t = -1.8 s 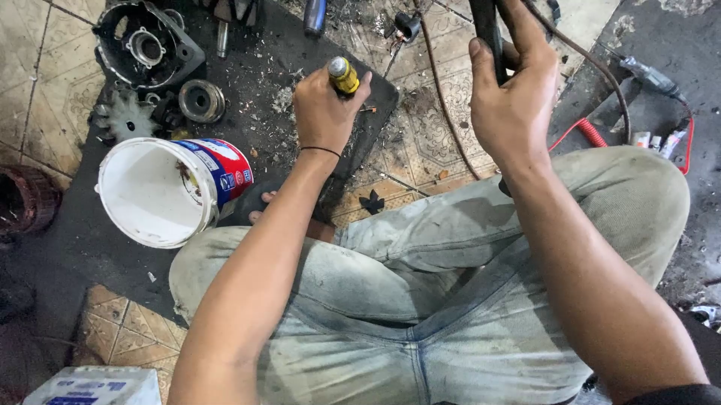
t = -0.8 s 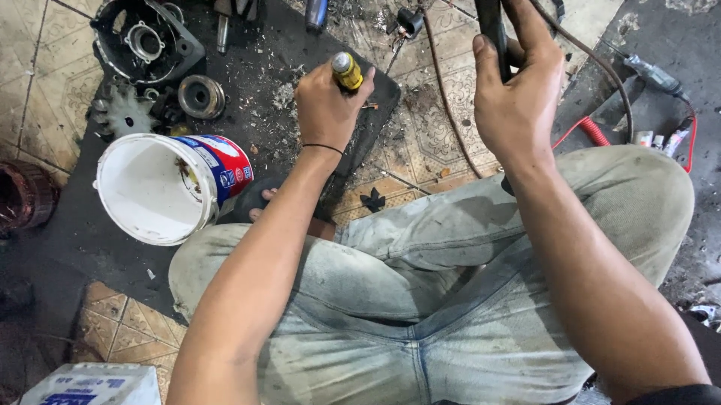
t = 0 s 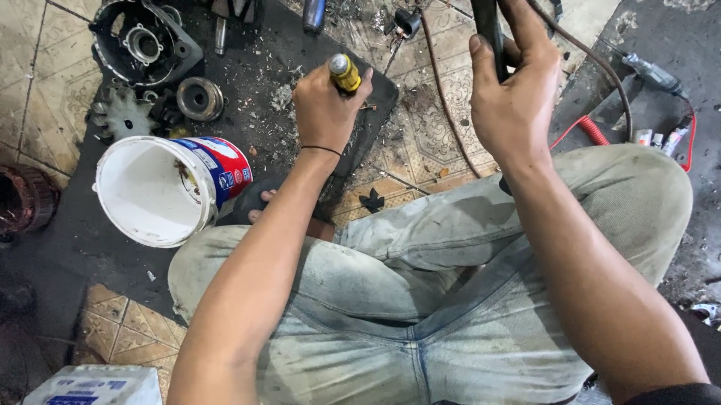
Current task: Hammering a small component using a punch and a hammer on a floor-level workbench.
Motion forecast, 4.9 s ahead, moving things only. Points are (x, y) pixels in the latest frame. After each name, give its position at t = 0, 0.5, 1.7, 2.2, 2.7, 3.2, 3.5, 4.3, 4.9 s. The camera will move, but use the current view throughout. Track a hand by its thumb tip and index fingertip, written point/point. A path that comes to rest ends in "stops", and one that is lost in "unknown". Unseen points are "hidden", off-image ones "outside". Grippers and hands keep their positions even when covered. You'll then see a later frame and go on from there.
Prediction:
yellow-handled punch: (345, 75) (347, 75) (349, 79) (350, 75) (358, 77) (367, 70) (342, 53) (286, 24) (305, 30)
black-handled claw hammer: (488, 28) (488, 28) (489, 29) (459, 32) (376, 12) (395, 1) (471, 19) (421, 84) (421, 84)
small dark component: hidden hidden hidden hidden hidden hidden (372, 116) (368, 107) (366, 102)
left hand: (369, 72)/(352, 77) (370, 74)/(354, 78) (371, 76)/(355, 81) (368, 74)/(353, 74) (373, 86)/(358, 75) (379, 85)/(363, 73) (365, 62)/(351, 56) (316, 38)/(289, 22) (324, 50)/(305, 34)
right hand: (477, 44)/outside (479, 45)/outside (479, 46)/outside (470, 56)/outside (425, 23)/outside (434, 31)/outside (476, 57)/outside (386, 124)/(380, 101) (386, 113)/(377, 99)

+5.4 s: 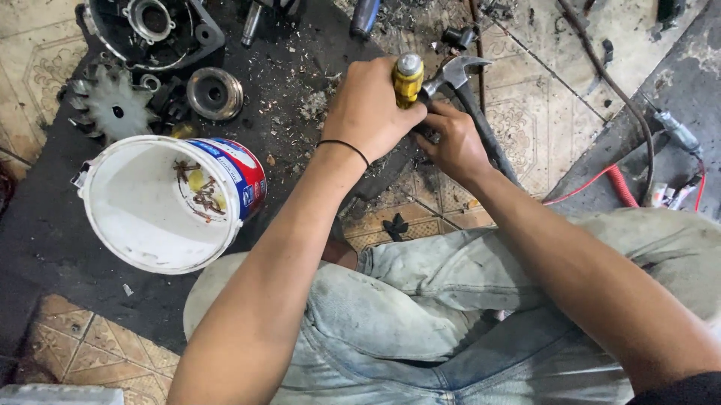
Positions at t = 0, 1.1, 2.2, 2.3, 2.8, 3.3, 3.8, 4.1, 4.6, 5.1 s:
yellow-handled punch: (408, 82) (406, 88) (411, 107) (410, 108) (401, 118) (401, 122) (404, 126) (401, 138) (406, 112) (408, 94)
left hand: (414, 108)/(405, 77) (414, 113)/(407, 64) (419, 127)/(414, 101) (419, 126)/(413, 102) (411, 132)/(403, 115) (410, 135)/(402, 122) (410, 137)/(403, 125) (408, 145)/(403, 133) (421, 132)/(406, 115) (429, 112)/(406, 92)
right hand: (423, 143)/(418, 119) (415, 139)/(411, 122) (406, 138)/(413, 134) (406, 140)/(413, 135) (404, 135)/(406, 132) (401, 135)/(403, 129) (403, 133)/(405, 127) stops

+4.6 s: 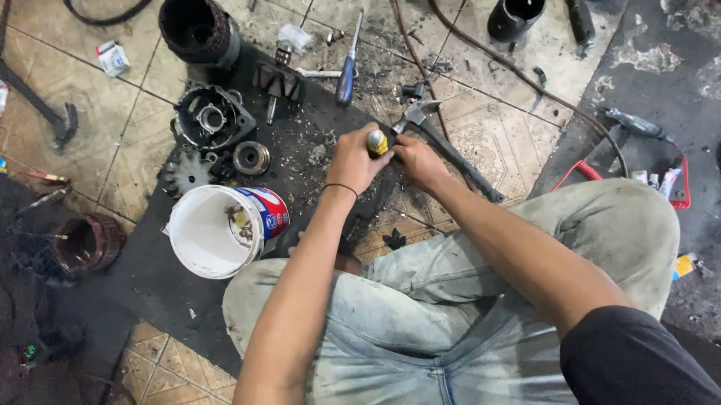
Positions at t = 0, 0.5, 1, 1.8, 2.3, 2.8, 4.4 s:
yellow-handled punch: (377, 143) (381, 131) (384, 131) (386, 130) (381, 128) (375, 126) (365, 110)
left hand: (392, 156)/(378, 145) (399, 141)/(380, 130) (399, 137)/(380, 125) (399, 134)/(382, 123) (395, 131)/(378, 121) (392, 132)/(373, 129) (379, 126)/(363, 102)
right hand: (396, 163)/(397, 157) (397, 163)/(396, 155) (396, 165)/(395, 157) (397, 165)/(396, 157) (395, 162)/(394, 155) (392, 158)/(390, 153) outside

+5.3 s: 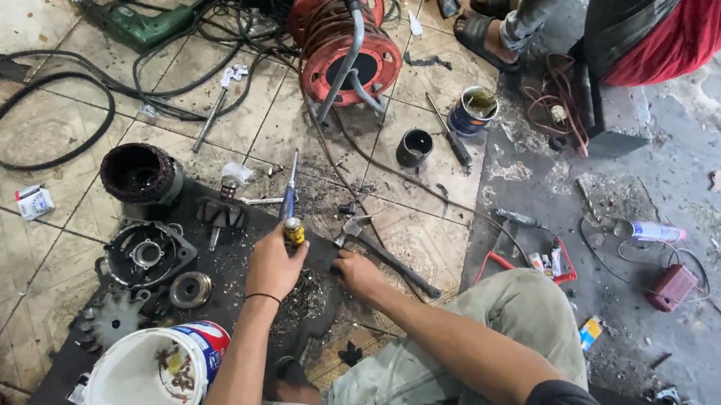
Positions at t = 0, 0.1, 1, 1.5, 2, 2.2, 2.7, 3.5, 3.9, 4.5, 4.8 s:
yellow-handled punch: (294, 233) (294, 233) (303, 235) (317, 245) (321, 251) (321, 252) (325, 255) (326, 255) (331, 257) (333, 260) (328, 262)
left hand: (306, 246)/(287, 227) (305, 247)/(286, 228) (312, 252)/(301, 236) (326, 260)/(315, 249) (329, 263)/(322, 244) (332, 262)/(323, 248) (335, 265)/(325, 251) (337, 264)/(328, 247) (335, 269)/(332, 247) (334, 274)/(335, 249) (333, 275)/(332, 251)

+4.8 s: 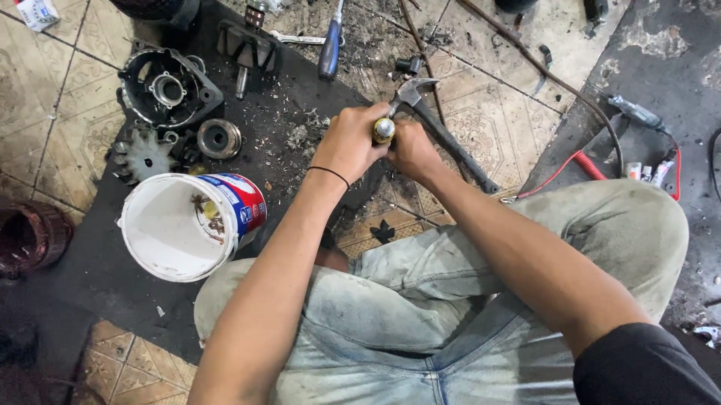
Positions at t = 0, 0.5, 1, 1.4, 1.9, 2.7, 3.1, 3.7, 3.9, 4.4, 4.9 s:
yellow-handled punch: (383, 132) (381, 133) (388, 130) (387, 132) (389, 133) (385, 140) (386, 127) (378, 119) stops
black-handled claw hammer: (440, 128) (441, 126) (462, 112) (493, 113) (477, 170) (473, 185) (479, 171) (488, 129) (485, 126) (486, 118) (488, 117)
left hand: (387, 149)/(391, 119) (385, 146)/(383, 128) (385, 144)/(393, 115) (390, 147)/(393, 115) (394, 144)/(392, 120) (395, 147)/(388, 129) (395, 142)/(388, 122) (387, 136)/(383, 112) stops
right hand: (384, 152)/(389, 142) (436, 135)/(454, 116) (461, 124)/(469, 112) (500, 131)/(498, 101) (483, 162)/(460, 140) (474, 172)/(448, 155) (483, 166)/(465, 147) (488, 147)/(485, 104) (488, 143)/(485, 99) (487, 135)/(487, 95) (485, 134)/(486, 93)

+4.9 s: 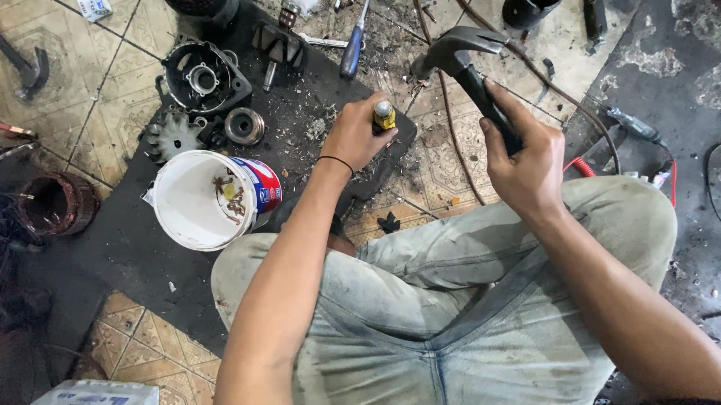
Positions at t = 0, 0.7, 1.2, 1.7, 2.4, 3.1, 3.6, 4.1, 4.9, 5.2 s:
yellow-handled punch: (384, 116) (388, 126) (391, 127) (391, 129) (403, 126) (409, 122) (409, 123) (410, 113) (399, 108) (390, 110)
black-handled claw hammer: (487, 101) (483, 101) (481, 98) (481, 101) (491, 129) (483, 104) (469, 131) (539, 92) (504, 97) (494, 104)
left hand: (394, 133)/(389, 105) (400, 138)/(392, 114) (400, 138)/(397, 122) (399, 140)/(399, 124) (408, 139)/(405, 117) (407, 135)/(410, 109) (417, 133)/(406, 114) (420, 131)/(405, 112) (402, 125)/(394, 113) (399, 129)/(393, 112)
right hand: (485, 124)/(486, 85) (484, 123)/(485, 84) (484, 123)/(486, 83) (483, 125)/(489, 80) (502, 143)/(490, 100) (498, 129)/(488, 85) (489, 145)/(471, 111) (512, 133)/(520, 88) (500, 122)/(515, 86) (493, 127)/(506, 89)

